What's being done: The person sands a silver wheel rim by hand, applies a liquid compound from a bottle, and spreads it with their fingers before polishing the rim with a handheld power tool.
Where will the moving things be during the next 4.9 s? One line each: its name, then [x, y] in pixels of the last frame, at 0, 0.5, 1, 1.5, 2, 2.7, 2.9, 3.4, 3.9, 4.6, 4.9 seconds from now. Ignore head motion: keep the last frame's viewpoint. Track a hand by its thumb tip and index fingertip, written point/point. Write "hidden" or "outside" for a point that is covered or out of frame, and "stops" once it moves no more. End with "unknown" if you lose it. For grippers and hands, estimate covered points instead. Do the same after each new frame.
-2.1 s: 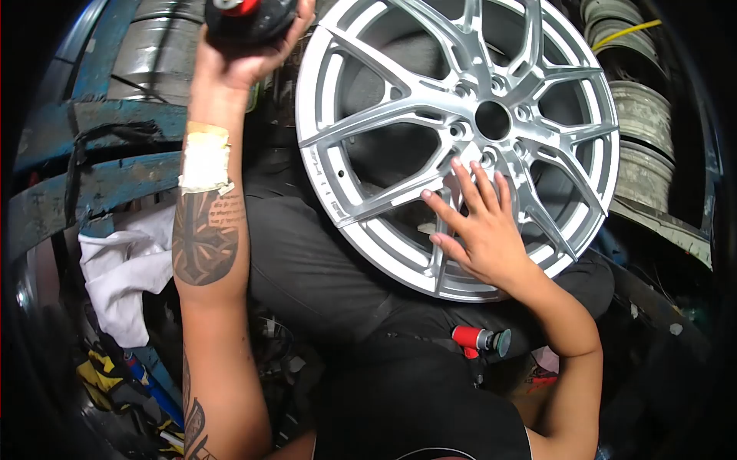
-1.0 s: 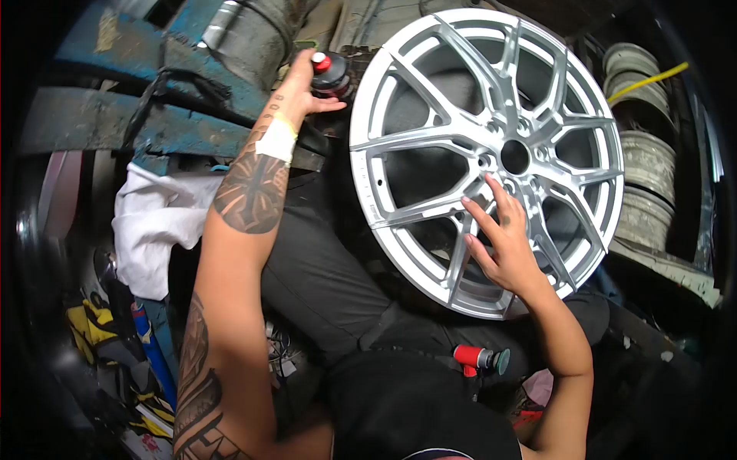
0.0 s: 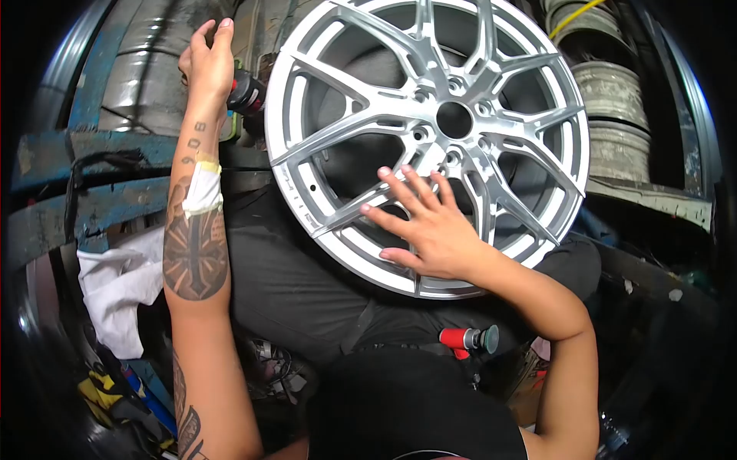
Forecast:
red pneumatic polisher with green pad: [463, 340] [463, 340] [473, 340] [463, 342] [479, 343] [466, 183] [465, 186] [469, 176] [509, 156] [481, 141] [477, 146]
left hand: [228, 21]/[210, 23] [320, 6]/outside [458, 353]/[494, 323] [464, 347]/[475, 326] [484, 350]/[508, 325] [503, 177]/[497, 163] [502, 181]/[495, 164] [502, 161]/[487, 155] [537, 183]/[527, 186] [512, 146]/[499, 158] [510, 157]/[499, 159]
right hand: [386, 254]/[369, 209] [392, 254]/[379, 207] [429, 220]/[421, 175] [429, 219]/[420, 174] [476, 175]/[457, 151] [513, 158]/[516, 120] [510, 164]/[517, 135] [509, 159]/[519, 133] [515, 171]/[504, 160] [501, 136]/[486, 160] [500, 138]/[492, 169]

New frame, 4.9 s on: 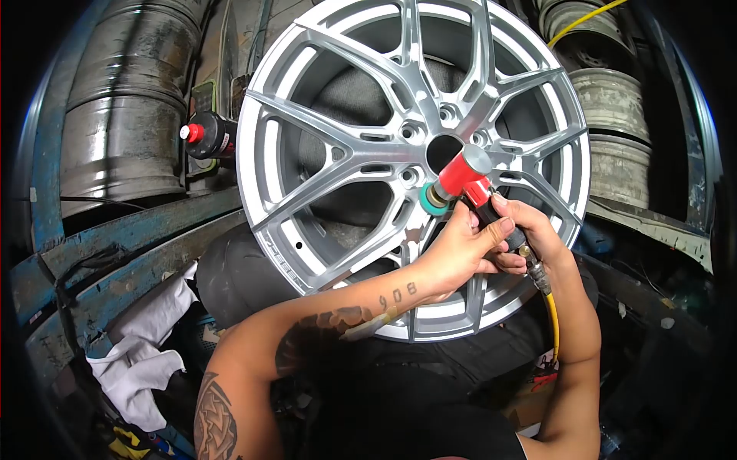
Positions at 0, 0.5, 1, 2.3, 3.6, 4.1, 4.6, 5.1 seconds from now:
red pneumatic polisher with green pad: [472, 184] [476, 184] [575, 161] [545, 172] [474, 197] [474, 198] [473, 179] [471, 184]
right hand: [499, 194]/[488, 228] [499, 203]/[484, 230] [567, 186]/[547, 191] [523, 206]/[547, 148] [471, 223]/[467, 170] [473, 225]/[467, 169] [466, 204]/[467, 154] [469, 212]/[463, 163]

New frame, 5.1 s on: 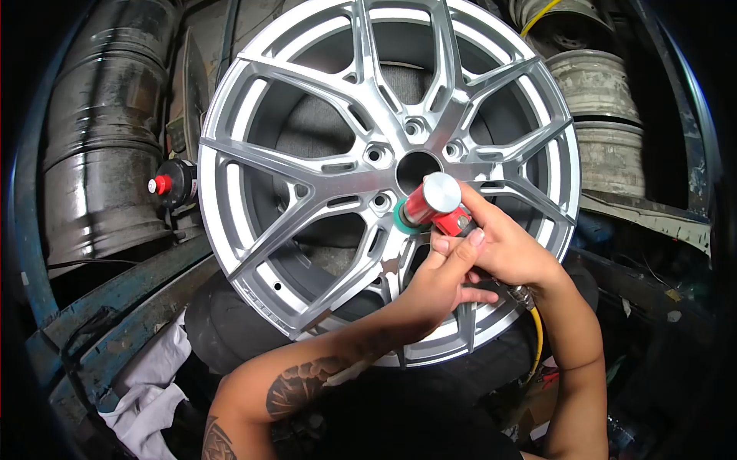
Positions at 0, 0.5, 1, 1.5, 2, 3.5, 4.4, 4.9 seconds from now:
left hand: [469, 231]/[482, 239] [470, 229]/[484, 235] [459, 224]/[478, 228] [466, 235]/[479, 231] [463, 229]/[476, 227] [459, 232]/[473, 221] [460, 227]/[475, 227] [469, 239]/[477, 241]
right hand: [441, 244]/[433, 186] [444, 239]/[440, 183] [438, 236]/[439, 169] [445, 243]/[435, 178] [446, 242]/[437, 183] [436, 245]/[435, 175] stops

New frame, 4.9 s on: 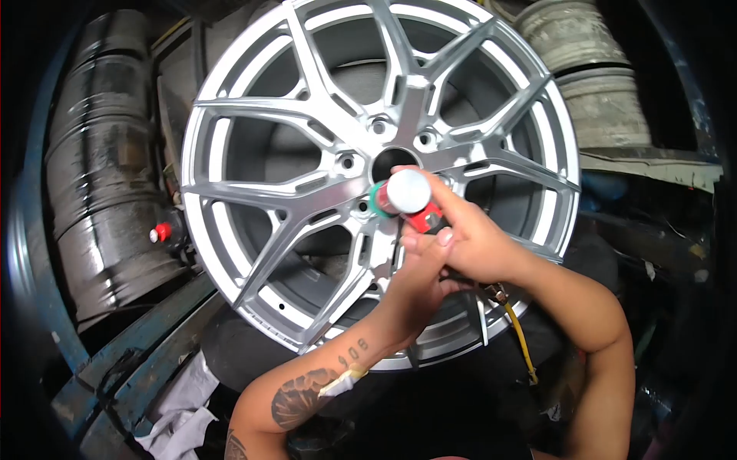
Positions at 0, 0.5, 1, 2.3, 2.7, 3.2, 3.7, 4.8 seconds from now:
red pneumatic polisher with green pad: [415, 206] [425, 212] [416, 212] [407, 238] [406, 241] [407, 241] [412, 243] [413, 238]
left hand: [447, 234]/[464, 232] [446, 245]/[450, 232] [448, 238]/[452, 223] [449, 259]/[460, 268] [451, 259]/[460, 265] [439, 255]/[459, 254] [442, 253]/[460, 259] [436, 242]/[453, 228]
right hand: [410, 240]/[401, 171] [414, 250]/[403, 184] [407, 250]/[395, 182] [400, 275]/[395, 221] [402, 281]/[394, 220] [407, 288]/[394, 222] [421, 283]/[401, 217] [423, 275]/[395, 205]

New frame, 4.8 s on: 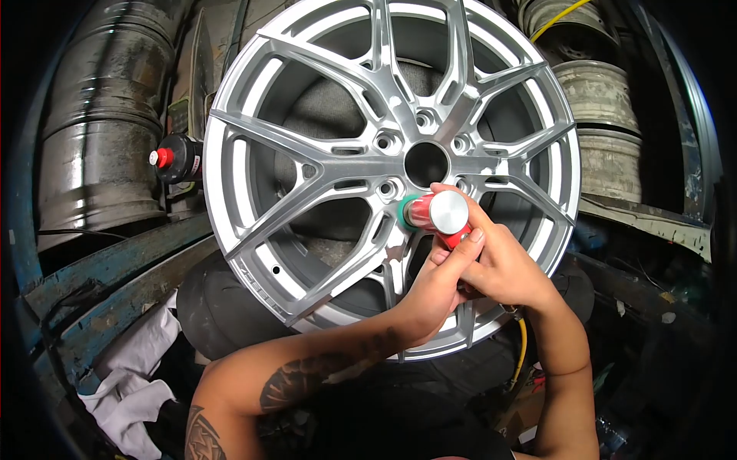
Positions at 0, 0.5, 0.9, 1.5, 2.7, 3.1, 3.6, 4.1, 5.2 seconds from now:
red pneumatic polisher with green pad: [447, 223] [447, 223] [443, 223] [449, 211] [447, 215] [448, 193] [448, 218] [447, 213] [454, 215]
left hand: [471, 229]/[478, 224] [470, 232]/[481, 224] [465, 230]/[478, 227] [470, 218]/[484, 222] [468, 226]/[482, 220] [473, 201]/[481, 209] [475, 232]/[485, 233] [473, 225]/[484, 226] [487, 240]/[489, 238]
right hand: [453, 258]/[438, 189] [450, 258]/[438, 186] [447, 254]/[439, 182] [452, 249]/[443, 178] [447, 251]/[438, 178] [444, 226]/[444, 162] [450, 254]/[437, 182] [446, 245]/[437, 175] [451, 246]/[441, 182]

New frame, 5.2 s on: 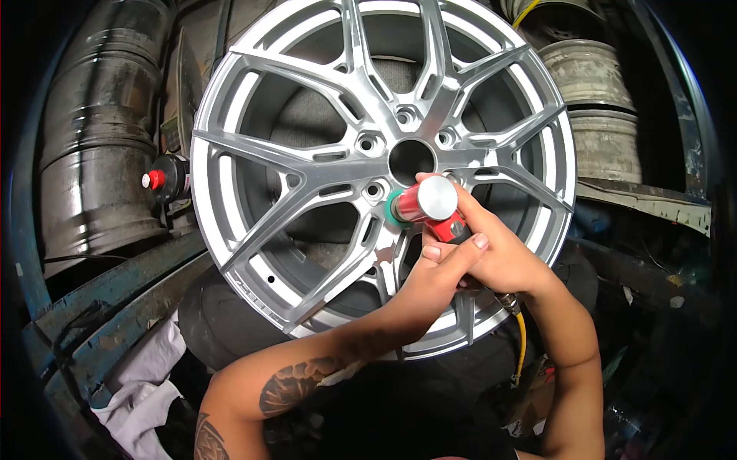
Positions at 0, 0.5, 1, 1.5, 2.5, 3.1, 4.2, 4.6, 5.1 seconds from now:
red pneumatic polisher with green pad: [439, 213] [428, 241] [427, 249] [425, 252] [420, 254] [426, 246] [430, 227] [423, 250] [423, 251]
left hand: [474, 237]/[479, 233] [469, 258]/[485, 256] [460, 256]/[485, 252] [464, 260]/[482, 250] [456, 258]/[468, 245] [461, 252]/[475, 249] [464, 239]/[477, 242] [462, 254]/[478, 256] [464, 255]/[479, 254]
right hand: [437, 245]/[423, 180] [424, 281]/[406, 212] [427, 287]/[403, 216] [424, 288]/[402, 213] [419, 288]/[393, 218] [423, 278]/[403, 207] [422, 264]/[408, 195] [423, 286]/[397, 215] [421, 283]/[397, 215]

